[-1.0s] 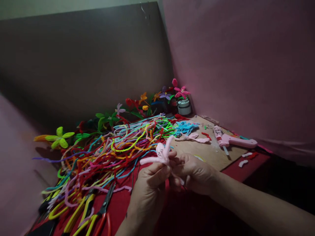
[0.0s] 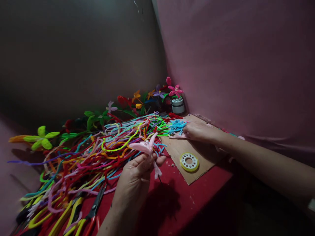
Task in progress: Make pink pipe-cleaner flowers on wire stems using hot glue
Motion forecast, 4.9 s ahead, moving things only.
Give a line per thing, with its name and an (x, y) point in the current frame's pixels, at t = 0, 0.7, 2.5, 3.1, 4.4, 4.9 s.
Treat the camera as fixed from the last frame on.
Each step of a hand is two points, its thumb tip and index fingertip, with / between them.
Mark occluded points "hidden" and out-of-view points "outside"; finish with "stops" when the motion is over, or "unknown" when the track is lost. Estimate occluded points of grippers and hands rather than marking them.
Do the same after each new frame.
pink pipe-cleaner flower on wire stem: (148, 148) (158, 151) (149, 147) stops
pink pipe-cleaner petal: (181, 139) (176, 150) (156, 143) stops
pink hot glue gun: (240, 138) hidden (197, 161) (194, 163) (194, 167) (196, 168)
left hand: (154, 154)/(154, 156) (163, 159)/(167, 157) (155, 153)/(158, 157) stops

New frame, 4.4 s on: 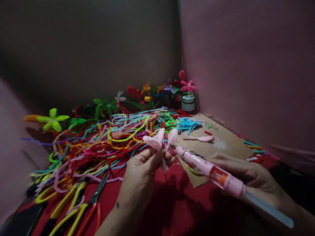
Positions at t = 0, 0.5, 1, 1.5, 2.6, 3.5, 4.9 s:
pink hot glue gun: (212, 172) (213, 173) (213, 173) (222, 175) (214, 179) (221, 184) (222, 163)
right hand: (218, 184)/(211, 163) (219, 185)/(211, 163) (224, 186)/(216, 162) (228, 187)/(220, 164) (225, 188)/(216, 168) (228, 190)/(220, 168) (232, 172)/(224, 153)

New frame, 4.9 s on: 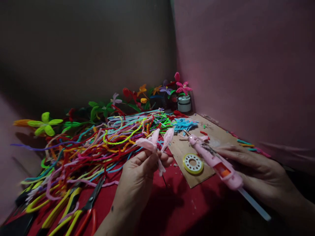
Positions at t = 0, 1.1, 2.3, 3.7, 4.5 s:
pink pipe-cleaner flower on wire stem: (151, 144) (154, 147) (165, 151) (168, 156) (151, 148)
pink pipe-cleaner petal: (168, 137) (174, 139) (177, 146) (182, 155) hidden
pink hot glue gun: (216, 162) (230, 140) stops
left hand: (158, 151)/(161, 155) (163, 156)/(164, 157) (170, 161)/(175, 166) (172, 169)/(177, 187) (163, 161)/(164, 156)
right hand: (225, 170)/(217, 153) (198, 151)/(190, 139) (175, 147)/(175, 149) (179, 159)/(182, 145) (159, 169)/(158, 171)

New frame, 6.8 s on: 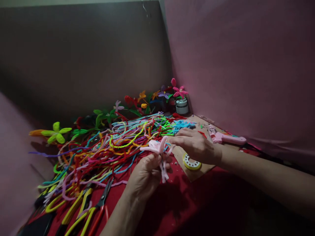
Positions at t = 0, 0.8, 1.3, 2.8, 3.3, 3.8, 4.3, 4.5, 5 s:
pink pipe-cleaner flower on wire stem: (157, 149) (163, 149) (164, 149) (161, 147) stops
pink pipe-cleaner petal: (170, 149) (177, 149) (180, 145) (175, 143) stops
pink hot glue gun: (223, 138) (223, 138) (223, 138) (213, 155) (211, 154) (212, 154) stops
left hand: (163, 156)/(165, 154) (169, 157)/(169, 154) (171, 158)/(170, 158) (168, 155)/(171, 155) stops
right hand: (179, 143)/(169, 144) (183, 149)/(173, 144) (211, 144)/(202, 138) (226, 173)/(214, 159) (225, 173)/(215, 161) unknown

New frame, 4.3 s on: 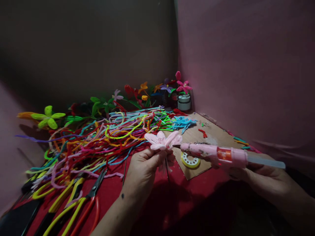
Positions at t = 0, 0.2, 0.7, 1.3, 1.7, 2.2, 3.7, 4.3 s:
pink pipe-cleaner flower on wire stem: (160, 142) (160, 142) (160, 142) (155, 139) (152, 138) (155, 138) (171, 162) (172, 157)
pink pipe-cleaner petal: (176, 140) (176, 140) (176, 140) (171, 137) (170, 136) (172, 136) (222, 162) (194, 161)
pink hot glue gun: (215, 154) (215, 155) (216, 155) (220, 156) (223, 139) (219, 135) (224, 137) (224, 137)
left hand: (167, 150)/(170, 151) (168, 151)/(171, 152) (168, 151)/(170, 151) (163, 148)/(161, 147) (162, 148)/(161, 145) (163, 148)/(162, 145) (175, 167)/(175, 165) (179, 169)/(180, 172)
right hand: (228, 176)/(218, 157) (230, 177)/(217, 157) (229, 177)/(211, 156) (233, 169)/(217, 154) (233, 146)/(225, 137) (229, 139)/(219, 132) (232, 164)/(237, 166) (205, 164)/(198, 171)

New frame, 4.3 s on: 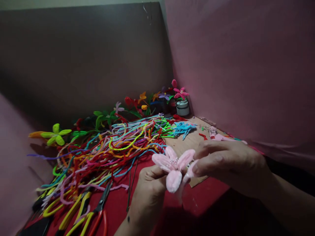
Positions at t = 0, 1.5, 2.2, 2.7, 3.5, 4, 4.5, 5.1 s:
pink pipe-cleaner flower on wire stem: (173, 167) (167, 161) (150, 154) (124, 158) (132, 149) (138, 148) (141, 145) (142, 144)
pink pipe-cleaner petal: (191, 170) (181, 163) hidden hidden hidden hidden hidden hidden
left hand: (180, 178)/(181, 181) (176, 171)/(179, 168) (159, 160)/(164, 157) (135, 162)/(138, 160) (114, 155)/(113, 149) (140, 149)/(140, 151) (139, 154)/(139, 153) (141, 156)/(134, 144)
right hand: (202, 172)/(194, 181) (195, 171)/(196, 160) (158, 169)/(160, 175) (130, 169)/(135, 172) (139, 151)/(141, 161) (143, 153)/(137, 160) (145, 151)/(145, 163) (147, 148)/(144, 159)

